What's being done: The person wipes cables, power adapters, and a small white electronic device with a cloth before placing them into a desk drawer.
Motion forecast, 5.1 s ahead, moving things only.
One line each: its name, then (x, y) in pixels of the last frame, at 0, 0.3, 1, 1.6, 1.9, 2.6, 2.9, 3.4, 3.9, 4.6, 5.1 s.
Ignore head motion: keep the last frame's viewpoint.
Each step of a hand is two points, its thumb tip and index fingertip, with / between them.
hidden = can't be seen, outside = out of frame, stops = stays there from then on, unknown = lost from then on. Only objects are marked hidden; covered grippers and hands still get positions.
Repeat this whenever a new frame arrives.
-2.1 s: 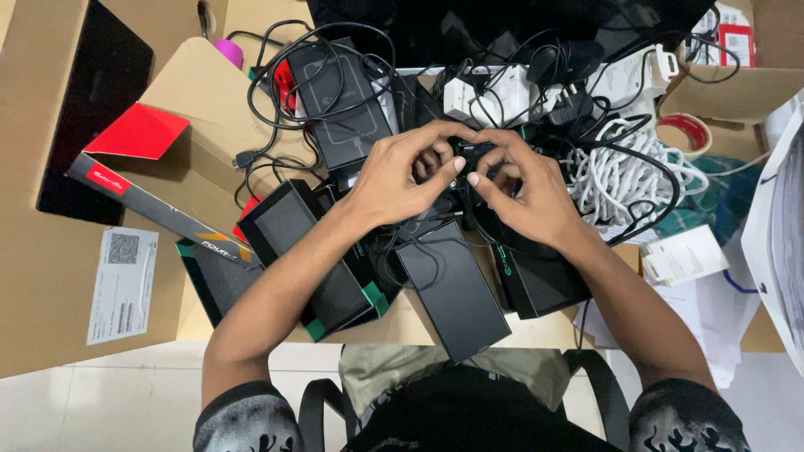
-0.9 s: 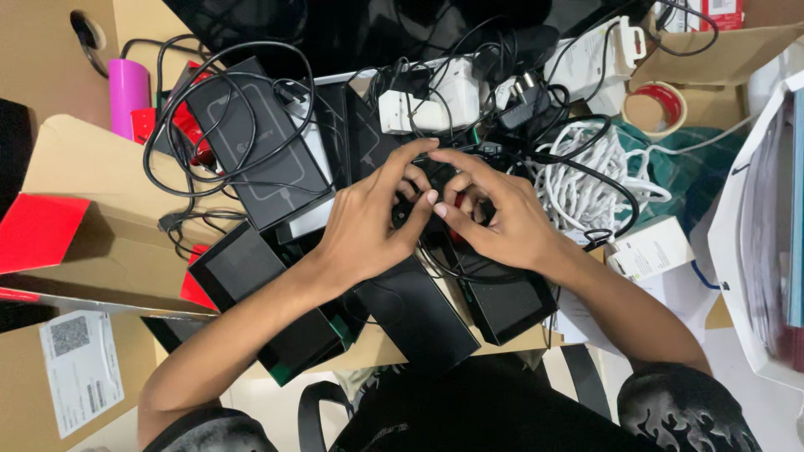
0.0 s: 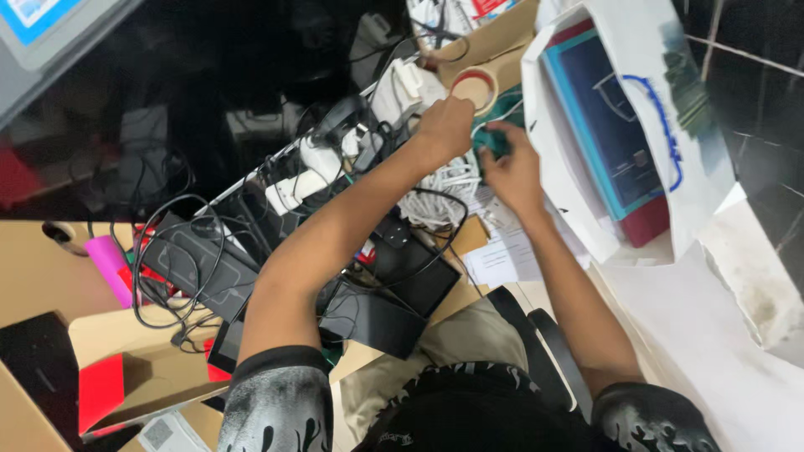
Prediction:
teal checked cloth: (495, 131) (499, 122) (372, 174) (341, 319) (350, 323) (289, 366) (277, 409) (308, 303) (221, 382) (337, 321) (328, 366)
black HDMI cable bundle: (178, 261) (178, 261) (178, 261) (178, 261) (178, 261) (219, 333) (269, 360) (288, 339) (287, 314) (246, 382) (324, 365)
left hand: (463, 134)/(465, 121) (463, 142)/(461, 125) (361, 224)/(348, 211) (323, 311)/(320, 295) (240, 363)/(210, 349) (180, 447)/(168, 440) outside/(198, 448) outside outside/(103, 449) outside outside/(190, 435)
right hand: (483, 149)/(490, 124) (475, 163)/(476, 133) (383, 198)/(381, 161) (347, 355)/(339, 299) (356, 331)/(348, 299) (310, 390)/(293, 330) (284, 419)/(233, 399) (282, 336)/(279, 315) (222, 346)/(209, 340) (318, 369)/(306, 342) (289, 370)/(287, 355)

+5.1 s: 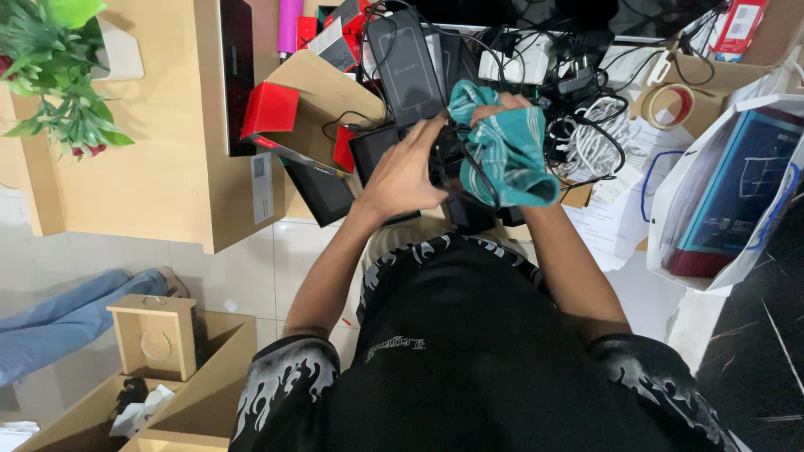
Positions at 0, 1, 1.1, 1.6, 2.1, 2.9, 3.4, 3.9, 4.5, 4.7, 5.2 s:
teal checked cloth: (505, 151) (503, 116) (508, 114) (469, 95) (504, 112) (542, 87) (481, 118) (466, 136) (462, 153) (463, 159) (442, 164)
black HDMI cable bundle: (452, 157) (366, 104) (361, 102) (442, 129) (429, 99) (446, 94) (392, 54) (390, 119) (387, 132) (389, 130) (370, 140)
left hand: (468, 203)/(453, 109) (358, 105)/(369, 124) (346, 112)/(348, 115) (447, 170)/(449, 150) (462, 138)/(443, 85) (431, 118)/(436, 93) (389, 48)/(414, 45) (421, 110)/(431, 113) (417, 143)/(428, 142) (416, 143)/(427, 143) (393, 161)/(404, 158)
right hand: (465, 134)/(478, 122) (452, 132)/(462, 117) (455, 125)/(463, 109) (446, 99)/(428, 85) (441, 138)/(454, 113) (486, 106)/(500, 64) (463, 128)/(460, 113) (426, 168)/(431, 164) (423, 183)/(430, 174) (425, 188)/(431, 171) (408, 197)/(417, 177)

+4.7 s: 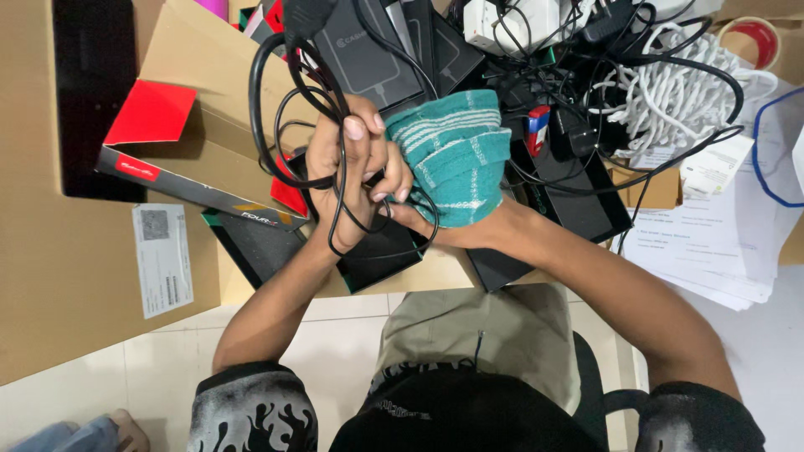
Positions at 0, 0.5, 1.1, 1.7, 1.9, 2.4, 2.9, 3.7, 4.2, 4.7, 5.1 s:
teal checked cloth: (452, 156) (416, 172) (396, 221) (300, 316) (300, 286) (290, 277) (317, 243) (321, 231) (324, 273) (254, 417) (270, 414)
black HDMI cable bundle: (320, 132) (292, 178) (153, 252) (212, 283) (244, 273) (279, 258) (282, 259) (273, 246) (211, 306) outside outside
left hand: (348, 120)/(375, 124) (310, 165)/(340, 164) (154, 274)/(197, 253) (280, 316)/(248, 246) (274, 284)/(247, 236) (297, 246)/(266, 208) (282, 255)/(255, 227) (278, 227)/(266, 215) (185, 316)/(224, 299) outside outside
right hand: (391, 217)/(399, 186) (367, 238)/(377, 201) (342, 265)/(361, 228) (232, 355)/(254, 314) (214, 320)/(265, 301) (221, 317)/(234, 267) (255, 301)/(281, 280) (268, 288)/(260, 237) (321, 303)/(312, 294) (260, 390)/(219, 386) (271, 398)/(252, 378)

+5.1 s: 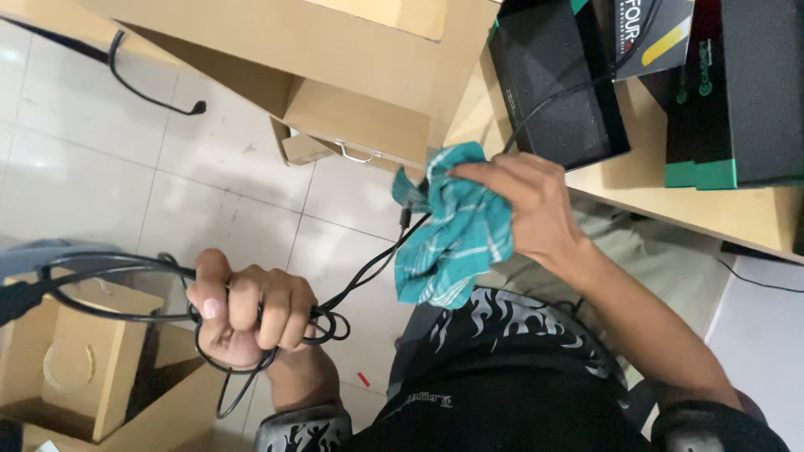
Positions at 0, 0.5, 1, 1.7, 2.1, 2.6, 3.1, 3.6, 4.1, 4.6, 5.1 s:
teal checked cloth: (455, 229) (596, 135) (476, 309) (486, 204) (542, 125) (427, 251) (434, 199) (456, 188) (474, 178) (470, 181) (446, 185)
black HDMI cable bundle: (201, 301) (338, 270) (446, 184) (404, 237) (385, 221) (252, 293) (317, 209) (399, 199) (422, 189) (409, 196) (384, 204)
wooden drawer with metal handle: (358, 149) (358, 149) (358, 149) (358, 149) (358, 149) (358, 149) (358, 149) (358, 149) (356, 149) (348, 183) (337, 202)
left hand: (212, 295)/(211, 307) (355, 260)/(378, 267) (441, 210)/(506, 168) (417, 197)/(415, 204) (393, 180)/(414, 181) (213, 292)/(272, 280) (289, 195)/(319, 189) (416, 204)/(408, 170) (384, 176)/(369, 154) (357, 232)/(355, 228) (350, 254)/(350, 249)
right hand: (461, 210)/(458, 172) (617, 92)/(656, 78) (477, 282)/(455, 265) (480, 157)/(496, 122) (561, 72)/(580, 53) (446, 226)/(438, 202) (418, 217)/(407, 207) (418, 220)/(423, 200) (442, 203)/(453, 197) (436, 212)/(447, 205) (414, 222)/(426, 207)

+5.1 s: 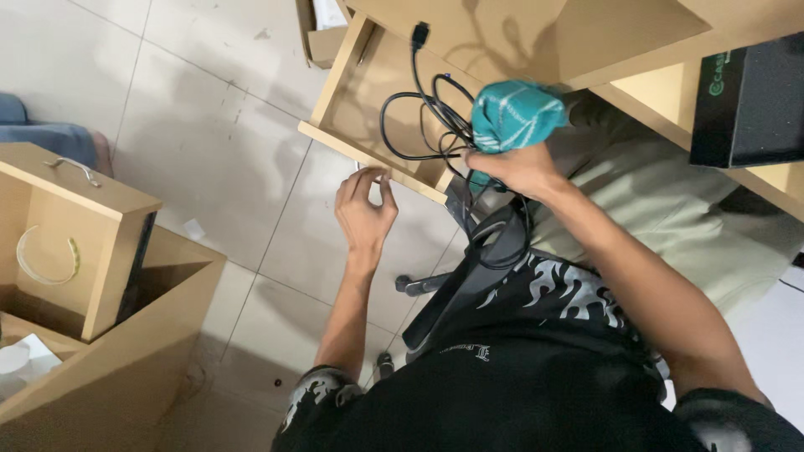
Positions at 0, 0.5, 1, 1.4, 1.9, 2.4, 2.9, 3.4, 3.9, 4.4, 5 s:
teal checked cloth: (515, 118) (471, 35) (448, 70) (505, 103) (469, 129) (467, 131) (482, 125) (480, 129) (477, 131) (546, 141) outside
black HDMI cable bundle: (440, 128) (400, 68) (412, 63) (444, 85) (436, 84) (443, 82) (442, 100) (437, 99) (441, 107) (461, 86) (461, 86)
wooden drawer with metal handle: (387, 116) (422, 103) stops
left hand: (384, 180)/(384, 174) (392, 107)/(399, 88) (434, 74)/(398, 40) (475, 53)/(460, 19) (456, 63)/(448, 39) outside (433, 42)/(435, 53) (420, 87)/(412, 84) (466, 67)/(462, 37) (487, 146)/(484, 125) outside
right hand: (467, 156)/(484, 139) (414, 44)/(421, 50) (455, 109)/(459, 97) (489, 131)/(501, 126) (463, 153)/(484, 144) (464, 153)/(486, 148) (468, 145)/(480, 141) (471, 135)/(482, 127) (468, 139)/(478, 132) (536, 179)/(536, 163) outside

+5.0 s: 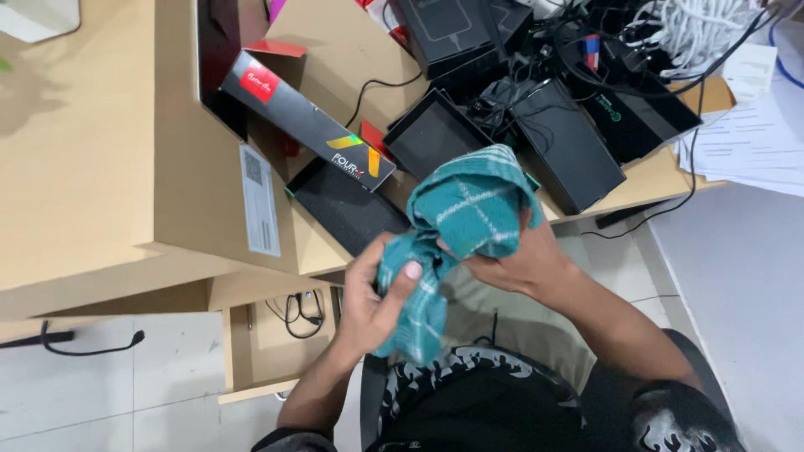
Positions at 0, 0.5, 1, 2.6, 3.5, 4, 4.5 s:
teal checked cloth: (455, 226) (645, 114) (672, 110) (644, 49) (632, 12) (571, 64) (563, 79)
thick black power cable: (666, 63) (666, 63) (653, 40) (582, 12) outside outside (634, 16)
left hand: (421, 264)/(422, 260) (647, 64)/(617, 60) (625, 27)/outside outside outside/(258, 13) outside unknown
right hand: (454, 254)/(444, 234) (579, 151)/(586, 109) (629, 143)/(649, 127) (652, 39)/outside outside (564, 38)/(558, 19) (560, 11)/outside

